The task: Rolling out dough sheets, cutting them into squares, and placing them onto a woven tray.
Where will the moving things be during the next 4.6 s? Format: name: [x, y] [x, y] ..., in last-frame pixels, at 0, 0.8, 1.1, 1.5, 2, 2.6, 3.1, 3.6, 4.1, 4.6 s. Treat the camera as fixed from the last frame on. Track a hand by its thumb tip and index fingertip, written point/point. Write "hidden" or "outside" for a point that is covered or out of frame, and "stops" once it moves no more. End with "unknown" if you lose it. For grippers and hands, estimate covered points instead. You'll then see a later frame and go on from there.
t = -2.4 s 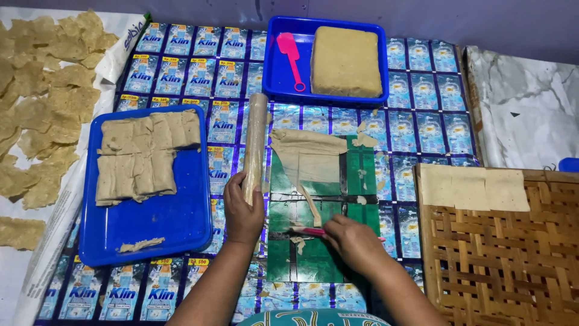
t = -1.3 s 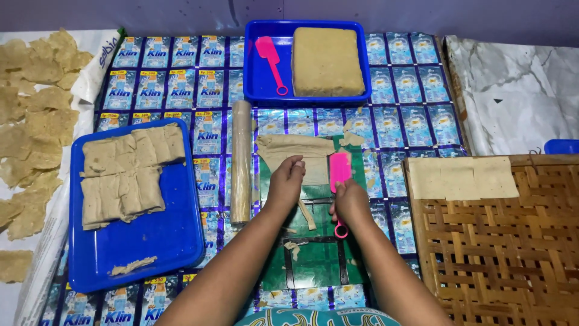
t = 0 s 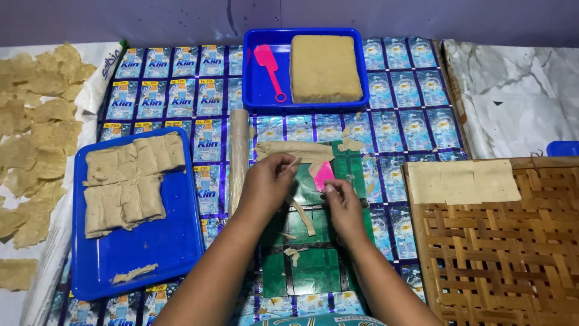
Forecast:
pink plastic spatula: [328, 187] [326, 195] [326, 195] [326, 195] [326, 195] [326, 195] [326, 195] [329, 196] [338, 184] [328, 171]
cut dough square: [291, 166] [459, 240] [528, 190] [527, 162] [530, 167] [530, 177] stops
left hand: [296, 171]/[298, 163] [399, 249]/[402, 223] [402, 255]/[403, 228] [406, 253]/[406, 227] [407, 251]/[407, 227] [405, 249]/[406, 225] [354, 222]/[358, 228] [283, 218]/[271, 197] stops
right hand: [329, 189]/[326, 182] [485, 240]/[473, 233] [555, 189]/[542, 184] [554, 170]/[550, 165] [554, 181]/[549, 177] [552, 194]/[556, 192] [376, 231]/[379, 236] [334, 214]/[335, 205] [344, 194]/[342, 186] [333, 189]/[331, 179]

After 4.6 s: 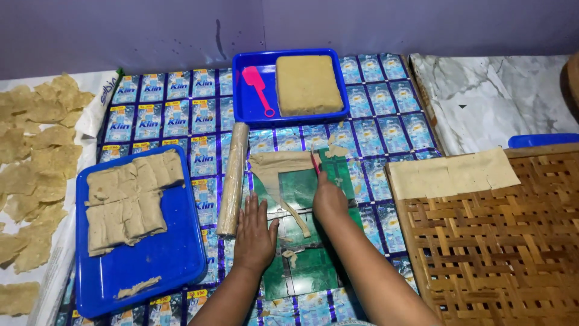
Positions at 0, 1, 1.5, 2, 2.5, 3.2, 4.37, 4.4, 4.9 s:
plastic-wrapped rolling pin: [233, 179] [233, 179] [233, 179] [233, 179] [233, 179] [233, 179] [233, 179] [233, 179] [214, 163]
pink plastic spatula: [319, 174] [306, 191] [302, 198] [306, 177] [270, 169] [275, 186] [377, 201] [372, 207] [372, 207]
left hand: [278, 221]/[265, 201] [276, 218]/[262, 200] [274, 220]/[257, 198] [271, 222]/[256, 198] [253, 177]/[247, 146] [254, 187]/[254, 180] [307, 164]/[307, 152] [306, 164]/[307, 153] [241, 171]/[225, 145]
right hand: [325, 189]/[322, 181] [315, 194]/[313, 190] [317, 211]/[308, 195] [321, 190]/[312, 176] [272, 175]/[278, 177] [279, 197]/[280, 200] [356, 212]/[358, 195] [350, 205]/[349, 188] [322, 175]/[306, 162]

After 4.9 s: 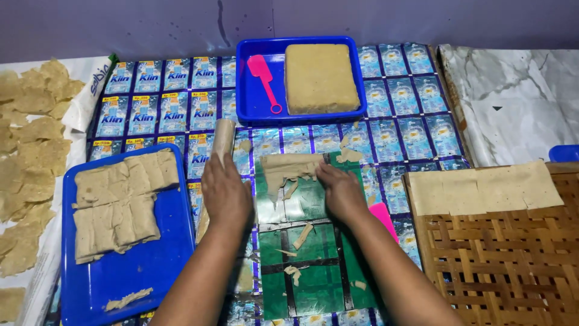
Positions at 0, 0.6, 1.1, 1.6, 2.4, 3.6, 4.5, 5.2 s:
plastic-wrapped rolling pin: [217, 172] [284, 196] [299, 167] [297, 168] [295, 177] [296, 187] [294, 216] [294, 226]
left hand: [245, 183]/[227, 156] [286, 214]/[290, 178] [275, 158]/[264, 162] [265, 161]/[262, 162] [265, 160]/[261, 152] [262, 163]/[254, 138] [268, 214]/[260, 193] [268, 227]/[265, 207]
right hand: [332, 188]/[315, 172] [313, 179]/[318, 154] [328, 144]/[339, 150] [331, 148]/[340, 156] [323, 143]/[331, 130] [318, 153]/[320, 128] [317, 212]/[330, 182] [331, 230]/[324, 207]

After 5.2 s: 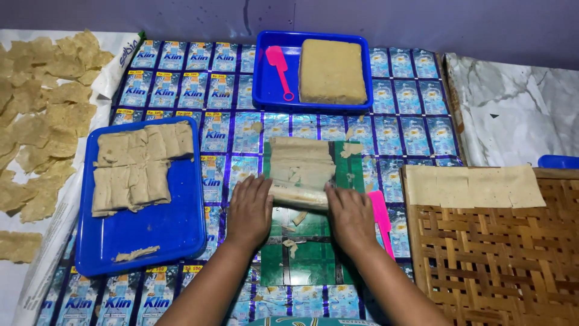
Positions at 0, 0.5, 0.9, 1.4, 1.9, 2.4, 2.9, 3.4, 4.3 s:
plastic-wrapped rolling pin: [298, 197] [293, 246] [295, 257] [295, 257] [295, 257] [295, 257] [295, 257] [295, 257] [307, 164]
pink plastic spatula: [384, 228] [384, 228] [379, 223] [323, 203] [286, 164] [278, 180] [295, 216] [380, 201] hidden
small dough offcut strip: hidden hidden hidden hidden [268, 154] [268, 154] [272, 159] [316, 153] hidden
left hand: [273, 197]/[271, 180] [286, 184]/[264, 166] [277, 193]/[270, 171] [269, 200]/[267, 177] [272, 191]/[264, 167] [274, 180]/[264, 167] [274, 172]/[267, 155] [304, 161]/[311, 146] [288, 149]/[279, 153]
right hand: [331, 208]/[326, 186] [311, 272]/[316, 239] [369, 226]/[385, 211] [315, 194]/[322, 191] [284, 157]/[290, 156] [275, 171]/[283, 175] [295, 219]/[297, 215] [381, 210]/[382, 194] [332, 182]/[334, 159]

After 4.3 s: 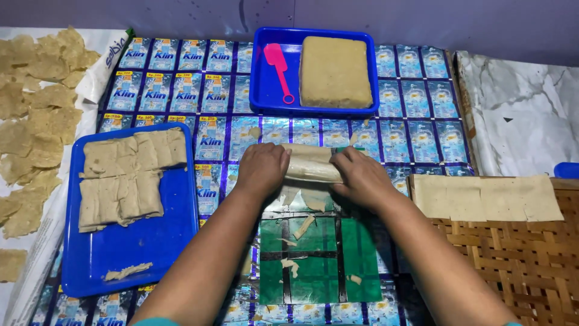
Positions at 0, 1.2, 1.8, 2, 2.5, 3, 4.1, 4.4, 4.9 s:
plastic-wrapped rolling pin: [309, 170] [301, 172] [298, 177] [298, 173] [295, 194] [303, 161] [303, 165] [301, 164] [297, 188]
left hand: [290, 154]/[280, 158] [271, 157]/[267, 157] [271, 164]/[263, 146] [271, 157]/[263, 139] [271, 191]/[262, 169] [271, 131]/[261, 108] [273, 136]/[264, 118] [271, 134]/[261, 112] [273, 191]/[265, 172]
right hand: [335, 189]/[337, 165] [324, 154]/[330, 130] [320, 160]/[328, 138] [320, 152]/[329, 128] [317, 190]/[331, 159] [327, 124]/[336, 100] [332, 138]/[337, 112] [328, 132]/[336, 105] [322, 184]/[335, 160]

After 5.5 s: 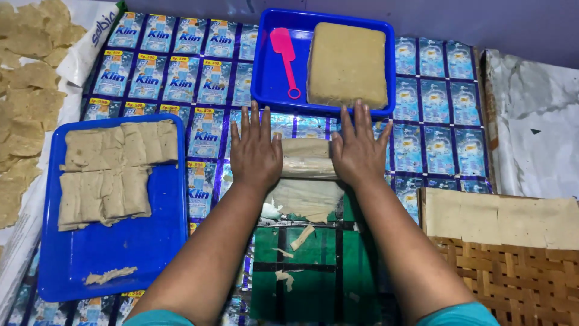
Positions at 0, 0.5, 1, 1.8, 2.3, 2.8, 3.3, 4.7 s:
plastic-wrapped rolling pin: [307, 168] [306, 175] [304, 182] [268, 176] [247, 168] stops
pink plastic spatula: [391, 237] [391, 237] [391, 237] [379, 219] [354, 234] [339, 229] [338, 197] [293, 205]
left hand: [278, 134]/[266, 109] [281, 161]/[276, 137] [282, 182]/[276, 162] [260, 217]/[240, 203] [245, 207]/[234, 190] stops
right hand: [334, 134]/[344, 109] [329, 157]/[335, 135] [328, 181]/[341, 156] [372, 222]/[384, 203] [350, 224]/[357, 223] [336, 217]/[342, 216] [337, 187]/[343, 188] [294, 194]/[301, 189]

